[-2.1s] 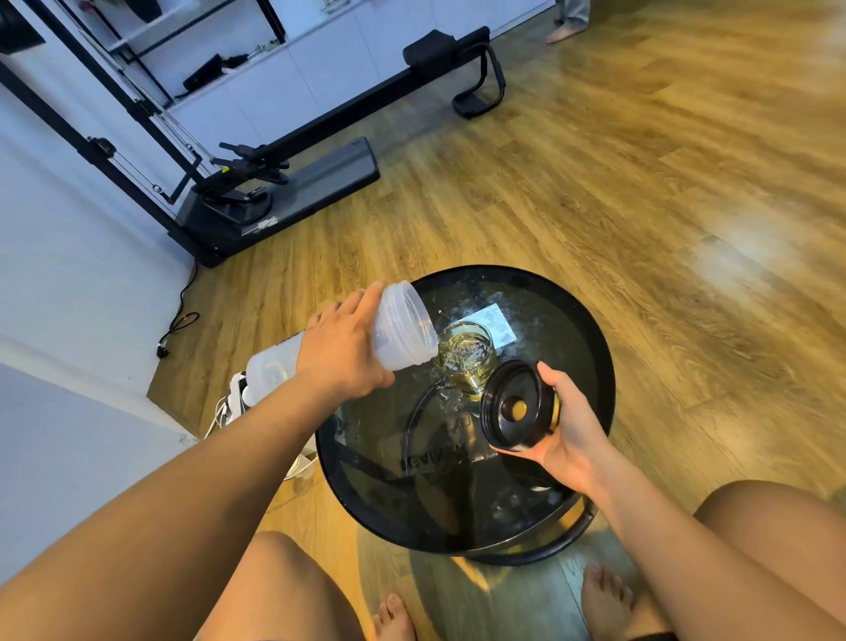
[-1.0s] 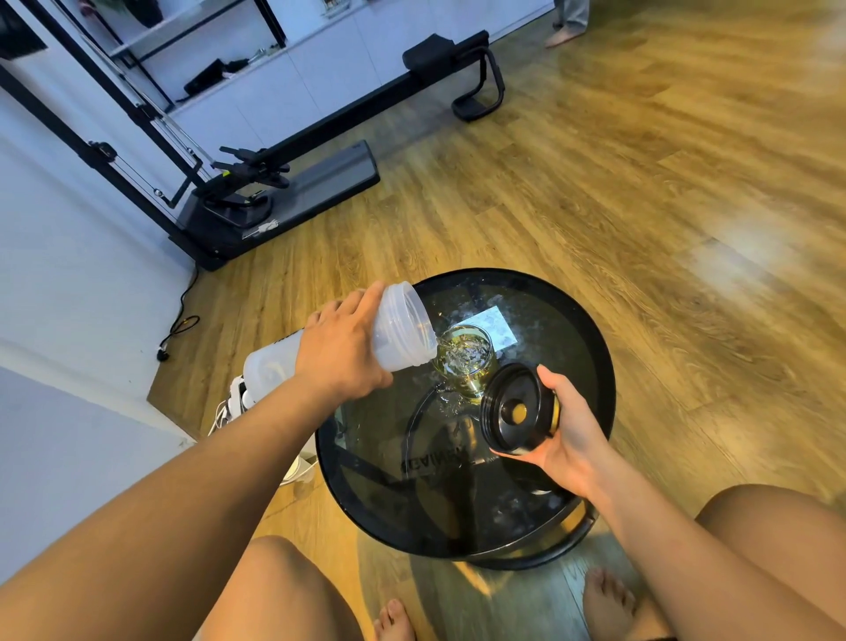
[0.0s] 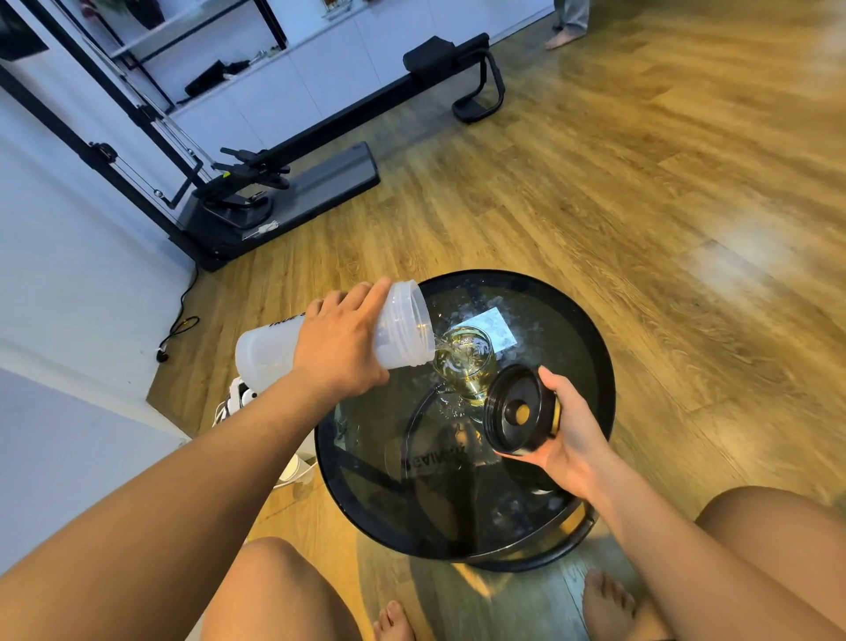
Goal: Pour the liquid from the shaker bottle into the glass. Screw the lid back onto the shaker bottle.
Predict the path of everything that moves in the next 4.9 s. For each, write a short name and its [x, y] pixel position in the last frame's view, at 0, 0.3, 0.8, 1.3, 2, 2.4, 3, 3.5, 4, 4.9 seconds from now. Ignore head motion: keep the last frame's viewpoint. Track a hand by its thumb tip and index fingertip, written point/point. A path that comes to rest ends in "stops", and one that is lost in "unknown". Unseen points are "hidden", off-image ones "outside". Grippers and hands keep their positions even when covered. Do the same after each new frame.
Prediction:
translucent shaker bottle: [337, 340] [335, 335] [336, 312] [357, 289] [345, 384] [354, 411] [355, 412] [335, 421] [336, 425] [344, 455]
black shaker lid with gold cap: [521, 410] [520, 409] [521, 411] [522, 417] [514, 443] [506, 452] [504, 448] [508, 443] [511, 431] [301, 405]
left hand: [385, 375]/[386, 282] [383, 372]/[387, 281] [382, 346]/[404, 273] [392, 332]/[440, 277] [386, 389]/[300, 355] [395, 421]/[315, 384] [395, 428]/[317, 381] [368, 427]/[298, 371] [362, 433]/[307, 370] [372, 435]/[319, 375]
right hand: [530, 375]/[518, 386] [530, 375]/[517, 386] [530, 376]/[517, 386] [527, 382]/[513, 390] [487, 473]/[506, 384] [483, 487]/[496, 412] [487, 469]/[498, 403] [482, 463]/[513, 389] [494, 433]/[506, 367] [277, 411]/[271, 358]

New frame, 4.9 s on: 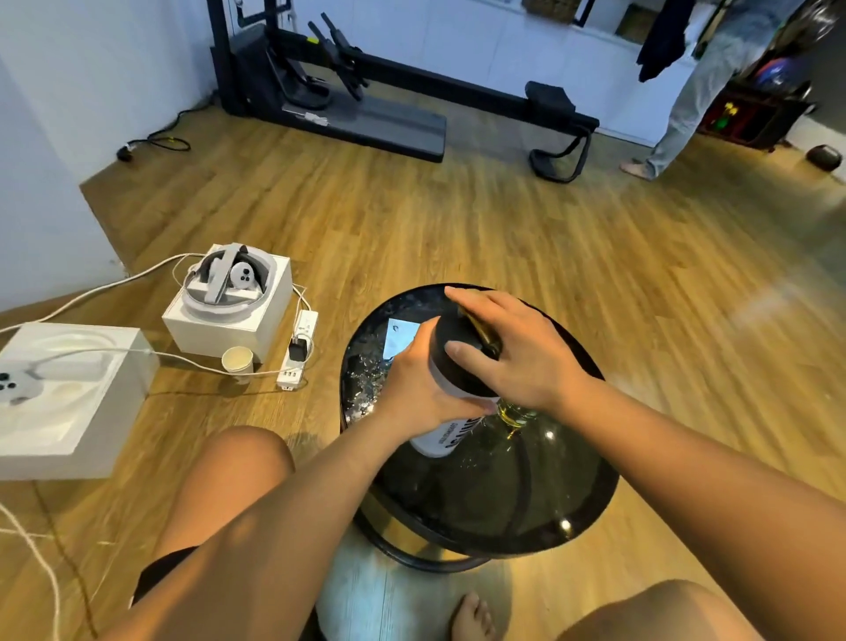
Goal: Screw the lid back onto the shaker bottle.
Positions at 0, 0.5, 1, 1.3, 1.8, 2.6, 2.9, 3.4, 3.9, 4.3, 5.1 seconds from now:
left hand: [494, 410]/[457, 327] [501, 407]/[454, 329] [499, 412]/[458, 330] [505, 403]/[450, 337] [495, 408]/[451, 334] [497, 410]/[430, 335] [485, 414]/[444, 331] [492, 418]/[450, 343] [494, 410]/[446, 340] [498, 403]/[432, 335] [490, 413]/[445, 342]
right hand: [454, 344]/[448, 289] [467, 333]/[449, 294] [472, 331]/[458, 290] [469, 324]/[471, 282] [467, 334]/[457, 291] [453, 332]/[444, 289] [455, 336]/[439, 294] [462, 340]/[449, 296] [464, 334]/[453, 291] [459, 325]/[457, 283] [458, 336]/[451, 293]

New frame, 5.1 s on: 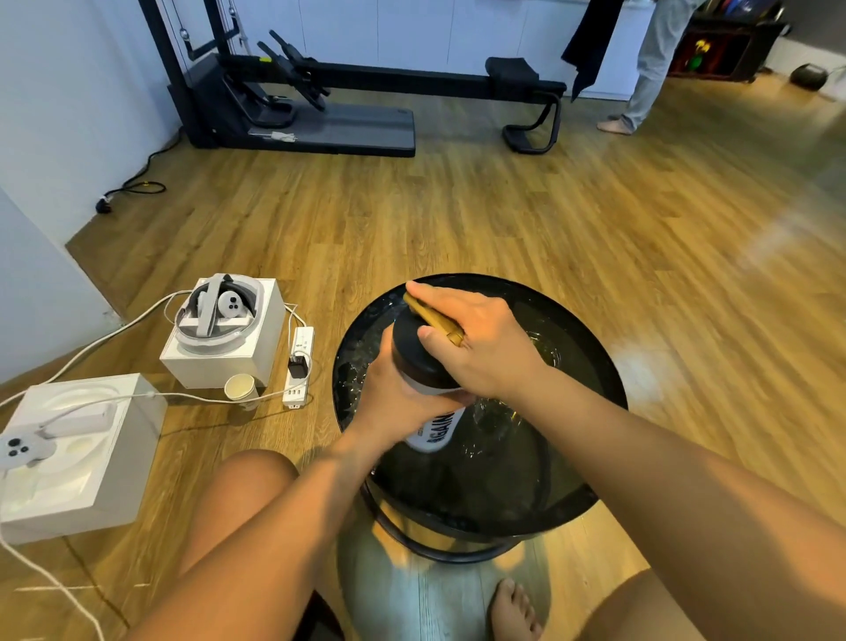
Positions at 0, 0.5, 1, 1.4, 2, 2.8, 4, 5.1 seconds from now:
left hand: [474, 399]/[421, 336] [472, 401]/[419, 334] [479, 397]/[418, 335] [471, 403]/[424, 336] [477, 399]/[424, 335] [463, 398]/[432, 323] [455, 391]/[432, 328] [481, 384]/[426, 323]
right hand: [425, 328]/[414, 286] [425, 331]/[415, 290] [427, 326]/[421, 283] [429, 339]/[409, 290] [412, 316]/[399, 281] [410, 310]/[397, 289] [408, 308]/[410, 275] [411, 300]/[421, 289]

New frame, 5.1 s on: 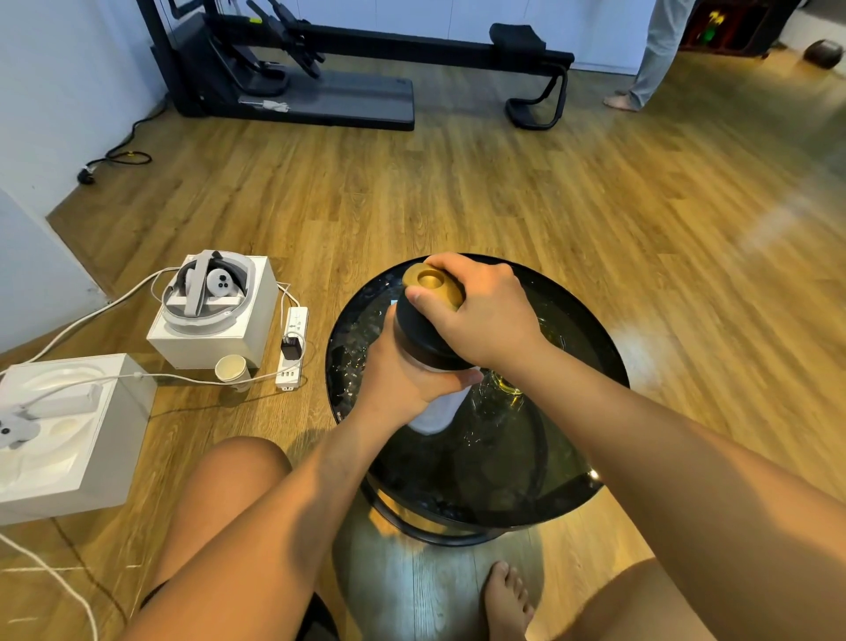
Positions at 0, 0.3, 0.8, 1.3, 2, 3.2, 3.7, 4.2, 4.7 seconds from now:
left hand: [483, 373]/[424, 306] [486, 371]/[423, 305] [489, 369]/[421, 303] [484, 366]/[421, 304] [453, 372]/[428, 302] [490, 357]/[428, 306] [490, 357]/[430, 308] [469, 370]/[427, 299] [482, 362]/[432, 305]
right hand: [409, 281]/[420, 269] [409, 279]/[423, 267] [412, 277]/[426, 262] [413, 274]/[429, 258] [417, 281]/[421, 264] [420, 270]/[430, 265] [421, 269]/[436, 258] [412, 279]/[426, 255] [416, 275]/[432, 253]

